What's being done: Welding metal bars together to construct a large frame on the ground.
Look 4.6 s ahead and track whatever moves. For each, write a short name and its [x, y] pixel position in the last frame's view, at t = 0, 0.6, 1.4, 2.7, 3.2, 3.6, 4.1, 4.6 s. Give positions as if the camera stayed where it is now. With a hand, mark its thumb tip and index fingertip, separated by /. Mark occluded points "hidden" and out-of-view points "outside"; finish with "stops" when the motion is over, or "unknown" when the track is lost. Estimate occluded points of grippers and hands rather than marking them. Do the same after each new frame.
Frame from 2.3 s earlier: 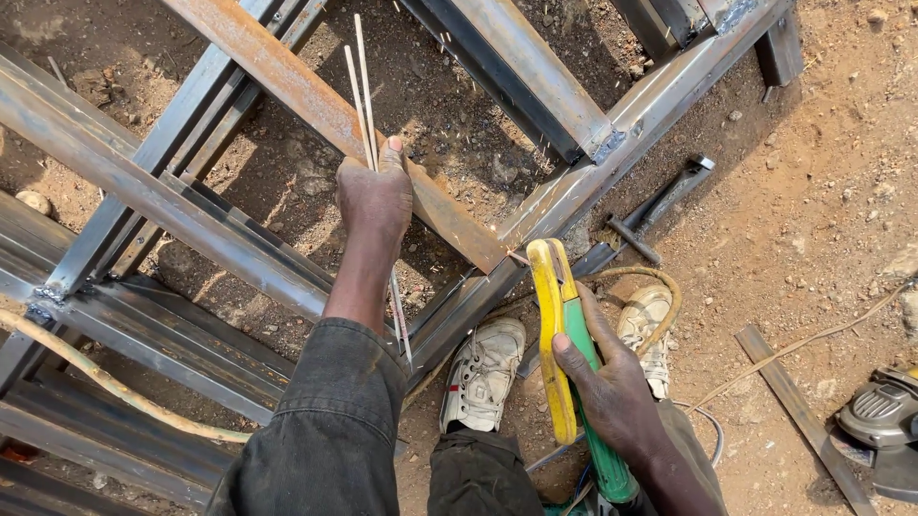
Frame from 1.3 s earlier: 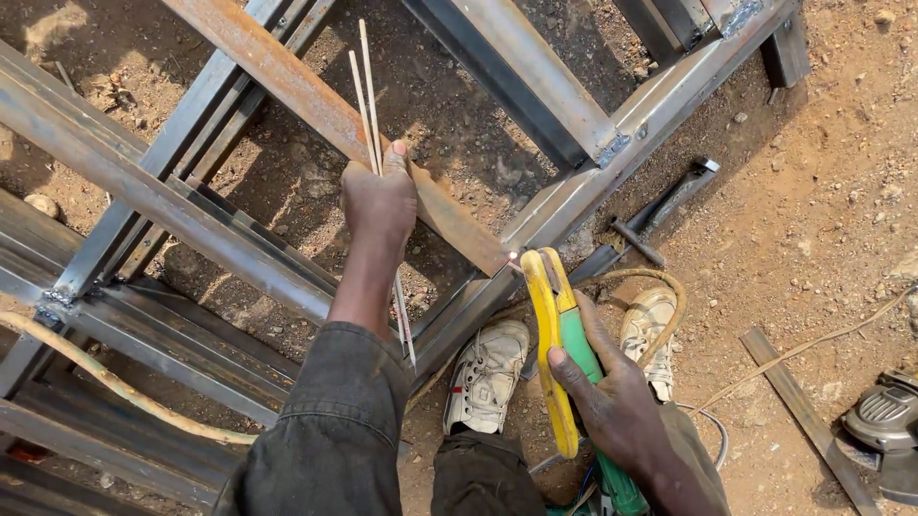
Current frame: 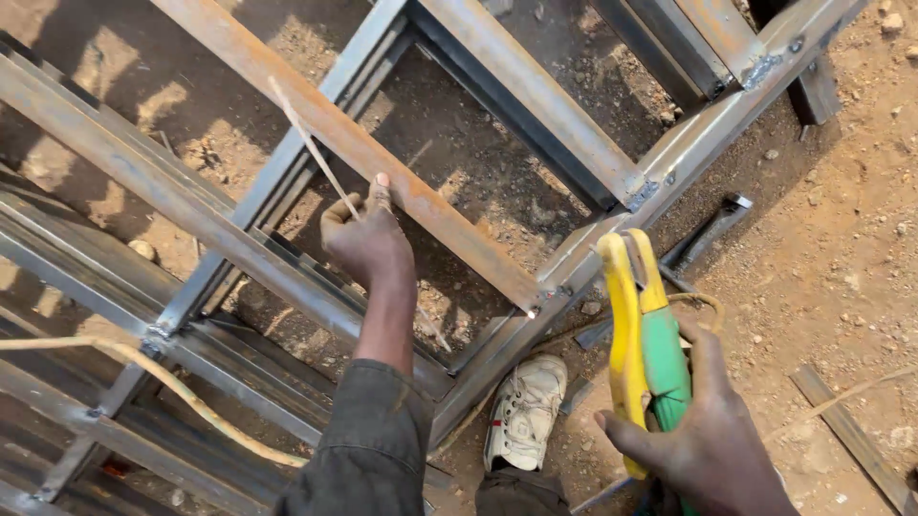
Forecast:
yellow and green electrode holder: [645, 351] [384, 150] [365, 145] [346, 123] [602, 360] [637, 414] [700, 514] outside
bunch of welding rods: [356, 215] [385, 239] [389, 241] [393, 244] [380, 243] [351, 300] [305, 347] [312, 360]
gray steel bar: [201, 222] [201, 222] [201, 222] [201, 222] [201, 222] [201, 222] [249, 265] [297, 314]
left hand: [385, 186]/[361, 209] [390, 175]/[378, 192] [392, 182]/[381, 192] [396, 183]/[386, 189] [386, 201]/[366, 203] [344, 267]/[341, 266] [300, 333]/[300, 337] [308, 327]/[340, 335]
right hand: [596, 420]/[659, 315] [360, 168]/[401, 90] [355, 159]/[387, 95] [348, 173]/[392, 92] [595, 404]/[625, 352] unknown

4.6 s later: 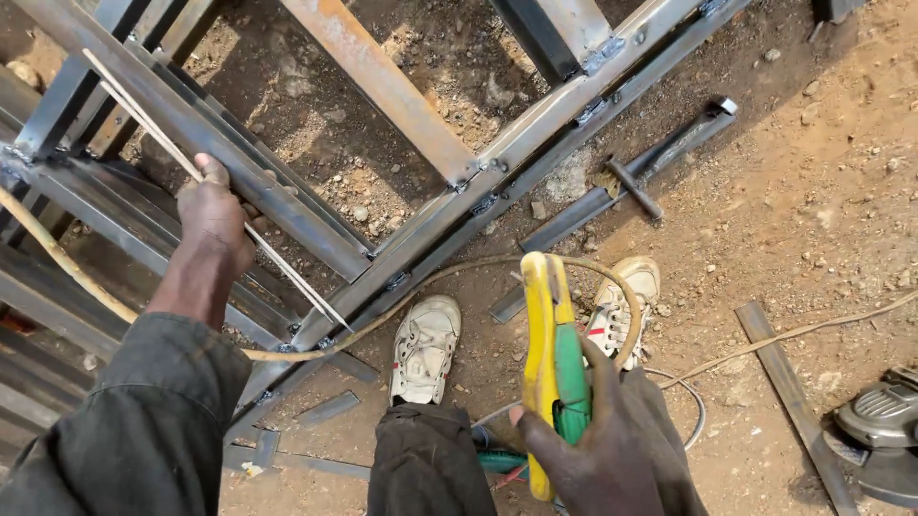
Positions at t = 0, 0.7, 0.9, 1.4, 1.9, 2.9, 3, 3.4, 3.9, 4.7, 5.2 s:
yellow and green electrode holder: [555, 373] [507, 312] [488, 330] [488, 330] [488, 330] [488, 330] [488, 330] [501, 312] [476, 352] [415, 356] [405, 360]
bunch of welding rods: [212, 193] [229, 197] [239, 205] [223, 203] [247, 190] [261, 190] [254, 191] [237, 187] [239, 189] [266, 187] [262, 185]
T-shaped metal hammer: [657, 166] [657, 166] [670, 168] [659, 201] [489, 249] [426, 233] [431, 236] [426, 323] stops
gray steel bar: [194, 136] [235, 152] [248, 157] [200, 131] [225, 132] [231, 116] [223, 117] [240, 136] [257, 151] [293, 156] [291, 154]
left hand: [208, 154]/[251, 173] [223, 159]/[260, 180] [221, 154]/[256, 177] [222, 189]/[252, 190] [231, 161]/[256, 188] [248, 159]/[283, 189] [245, 155]/[283, 187] [228, 168]/[262, 179] [225, 158]/[254, 184] [266, 176]/[278, 176] [261, 174]/[275, 178]
right hand: [539, 401]/[604, 333] [544, 307]/[549, 290] [644, 211]/[649, 183] [652, 217]/[662, 219] [476, 298]/[484, 273] [420, 274]/[437, 252] [428, 281]/[441, 261] [491, 297]/[533, 286] [470, 337]/[499, 281] [416, 324]/[435, 283] [405, 325]/[423, 288]

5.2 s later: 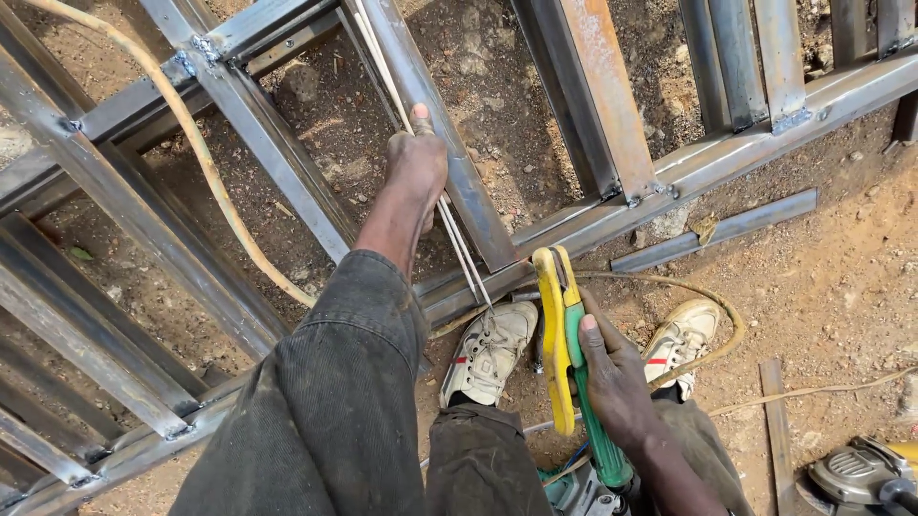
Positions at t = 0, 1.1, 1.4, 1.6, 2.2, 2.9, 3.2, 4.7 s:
yellow and green electrode holder: [572, 355] [567, 351] [570, 356] [569, 354] [555, 356] [540, 358] [544, 360] [636, 391]
gray steel bar: [435, 126] [436, 124] [436, 129] [436, 128] [438, 128] [437, 127] [440, 130] [450, 115]
left hand: [428, 138]/[432, 147] [431, 154]/[435, 146] [427, 135]/[429, 150] [420, 135]/[429, 143] [431, 147]/[431, 145] [422, 120]/[435, 146] [431, 123]/[434, 149] [421, 113]/[441, 148]
right hand: [587, 322]/[581, 288] [582, 317]/[576, 284] [580, 318]/[570, 284] [583, 318]/[576, 284] [557, 328]/[561, 288] [539, 329]/[543, 288] [541, 330]/[541, 288] [619, 456]/[625, 406]

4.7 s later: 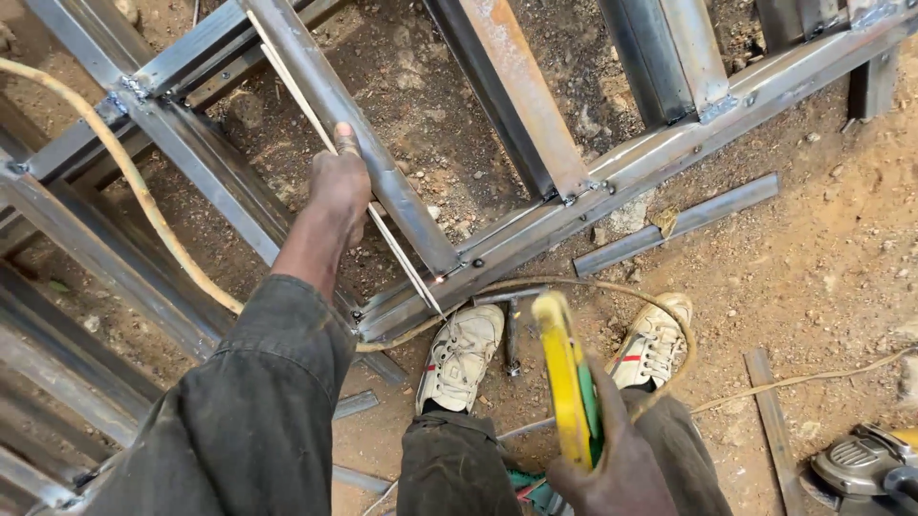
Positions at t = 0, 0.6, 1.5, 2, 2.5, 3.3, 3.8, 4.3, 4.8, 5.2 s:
yellow and green electrode holder: [569, 387] [629, 352] [576, 382] [587, 375] [595, 371] [656, 366] [662, 277] [654, 159] [639, 155] [643, 160]
bunch of welding rods: [344, 165] [378, 227] [77, 36] [165, 32] [275, 14] [313, 204] [332, 157] stops
single welding rod: hidden hidden [222, 112] [317, 116] [319, 116] [523, 109] [503, 29] outside outside outside
gray steel bar: [349, 129] outside outside outside outside outside outside outside outside outside
left hand: [342, 128]/[369, 160] [389, 191]/[418, 219] outside/[98, 46] outside/[161, 53] outside/[330, 51] [315, 142]/[312, 150] [348, 93]/[289, 105] [358, 94]/[302, 110] [359, 93]/[324, 99] [359, 92]/[323, 101]
right hand: [554, 453]/[567, 403] [613, 379]/[596, 361] [560, 449]/[548, 416] [573, 444]/[555, 415] [577, 425]/[561, 401] [637, 344]/[634, 301] [606, 321]/[714, 167] [596, 184]/[699, 32] [594, 184]/[682, 35] [598, 187]/[678, 43]

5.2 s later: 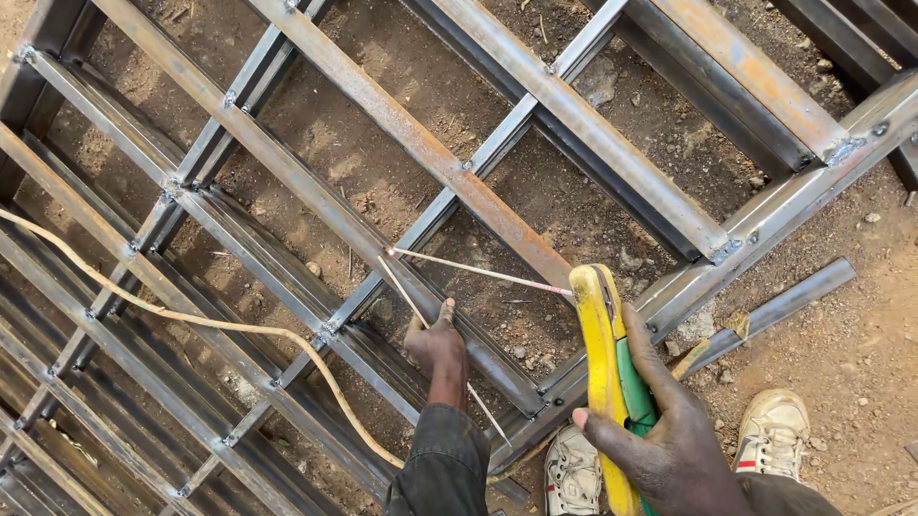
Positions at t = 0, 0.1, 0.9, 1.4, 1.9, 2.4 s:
yellow and green electrode holder: [611, 384] [610, 384] [609, 384] [606, 383] [608, 382] [658, 417]
single welding rod: [483, 271] [483, 273] [478, 274] [479, 274] [478, 271] [508, 276]
right hand: [582, 412]/[622, 299] [581, 412]/[623, 299] [579, 412]/[623, 299] [577, 410]/[620, 298] [580, 413]/[621, 298] [627, 420]/[647, 363]

